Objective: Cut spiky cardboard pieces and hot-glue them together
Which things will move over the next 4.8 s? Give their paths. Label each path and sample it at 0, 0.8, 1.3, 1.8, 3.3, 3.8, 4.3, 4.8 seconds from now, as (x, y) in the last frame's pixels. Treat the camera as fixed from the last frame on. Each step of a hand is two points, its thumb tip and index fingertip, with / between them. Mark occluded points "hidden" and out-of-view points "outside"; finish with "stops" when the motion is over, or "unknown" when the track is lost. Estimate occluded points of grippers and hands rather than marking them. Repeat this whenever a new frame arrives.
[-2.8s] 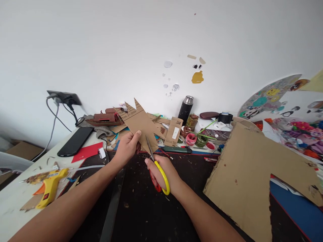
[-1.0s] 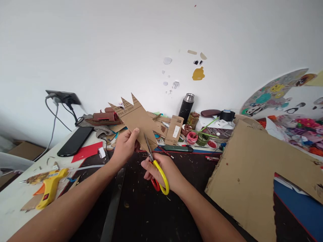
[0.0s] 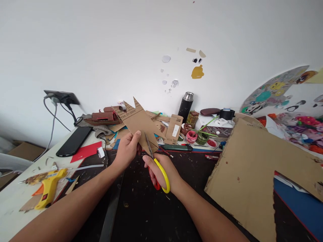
scissors with yellow and red handles: (154, 161) (153, 161) (153, 162) (153, 162) (162, 154) (165, 153) (163, 153) (161, 156)
right hand: (143, 155)/(146, 168) (143, 158)/(148, 169) (143, 159)/(148, 169) (144, 159)/(148, 169) (155, 144)/(150, 149) (159, 141)/(156, 150) (155, 144)/(156, 155) (151, 147)/(149, 158)

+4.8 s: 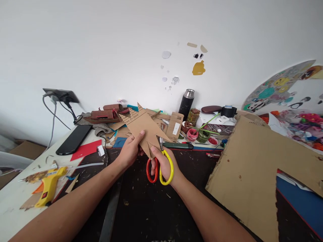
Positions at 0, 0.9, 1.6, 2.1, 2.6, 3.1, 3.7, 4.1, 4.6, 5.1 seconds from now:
spiky cardboard piece: (144, 127) (130, 120) (130, 121) (128, 118) (138, 123) (158, 126) (166, 124) (160, 126) (152, 122) (151, 122)
scissors with yellow and red handles: (161, 154) (146, 162) (147, 163) (149, 159) (148, 167) stops
small cardboard triangle: (153, 148) (135, 163) (133, 173) (133, 173) (133, 173) (133, 173) (131, 171) (120, 120) hidden hidden
left hand: (146, 130)/(143, 142) (129, 122)/(126, 131) (129, 121)/(127, 128) (129, 120)/(126, 128) (139, 126)/(137, 132) (147, 142)/(137, 144) (134, 167)/(133, 165) (144, 130)/(141, 130) (150, 133)/(144, 142) (152, 147)/(151, 142)
right hand: (151, 145)/(149, 156) (140, 156)/(145, 165) (136, 166)/(141, 162) (145, 166)/(149, 159) (157, 138)/(153, 148) (165, 134)/(167, 146) (170, 131)/(171, 142) (164, 134)/(166, 147) (161, 136)/(157, 145) (163, 135)/(160, 145)

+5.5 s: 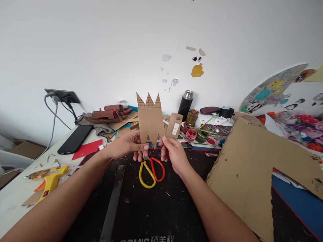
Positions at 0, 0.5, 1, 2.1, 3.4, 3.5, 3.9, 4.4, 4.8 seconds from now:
spiky cardboard piece: (150, 121) (148, 125) (152, 130) (150, 136) (148, 142) (148, 142) (147, 142) (148, 143) (146, 144)
left hand: (152, 148)/(149, 144) (145, 130)/(143, 135) (147, 133)/(143, 139) (137, 124)/(137, 114) (140, 124)/(139, 130) (141, 125)/(138, 131) (138, 122)/(138, 129) (141, 125)/(140, 128) (139, 124)/(140, 127)
right hand: (162, 135)/(160, 145) (160, 137)/(156, 148) (158, 137)/(161, 150) (159, 139)/(157, 145) (152, 144)/(155, 152) (152, 144)/(155, 152) (151, 145)/(153, 152) (150, 146)/(153, 153) (150, 148)/(150, 154)

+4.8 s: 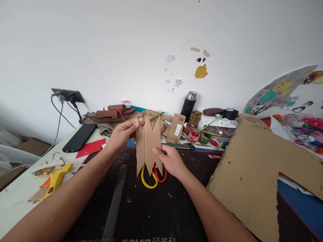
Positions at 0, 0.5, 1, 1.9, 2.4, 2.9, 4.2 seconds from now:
spiky cardboard piece: (148, 145) (146, 147) (154, 151) (148, 144) (152, 143) (152, 144) (137, 152)
left hand: (142, 124)/(143, 127) (148, 127)/(146, 130) (158, 139)/(159, 141) (147, 125)/(148, 131) (153, 132)/(154, 136) (158, 139)/(156, 138) (155, 145)/(154, 153)
right hand: (152, 148)/(153, 155) (157, 142)/(158, 151) (160, 140)/(158, 150) (163, 137)/(159, 149) (161, 139)/(161, 148) (159, 141)/(161, 149) (168, 133)/(162, 139)

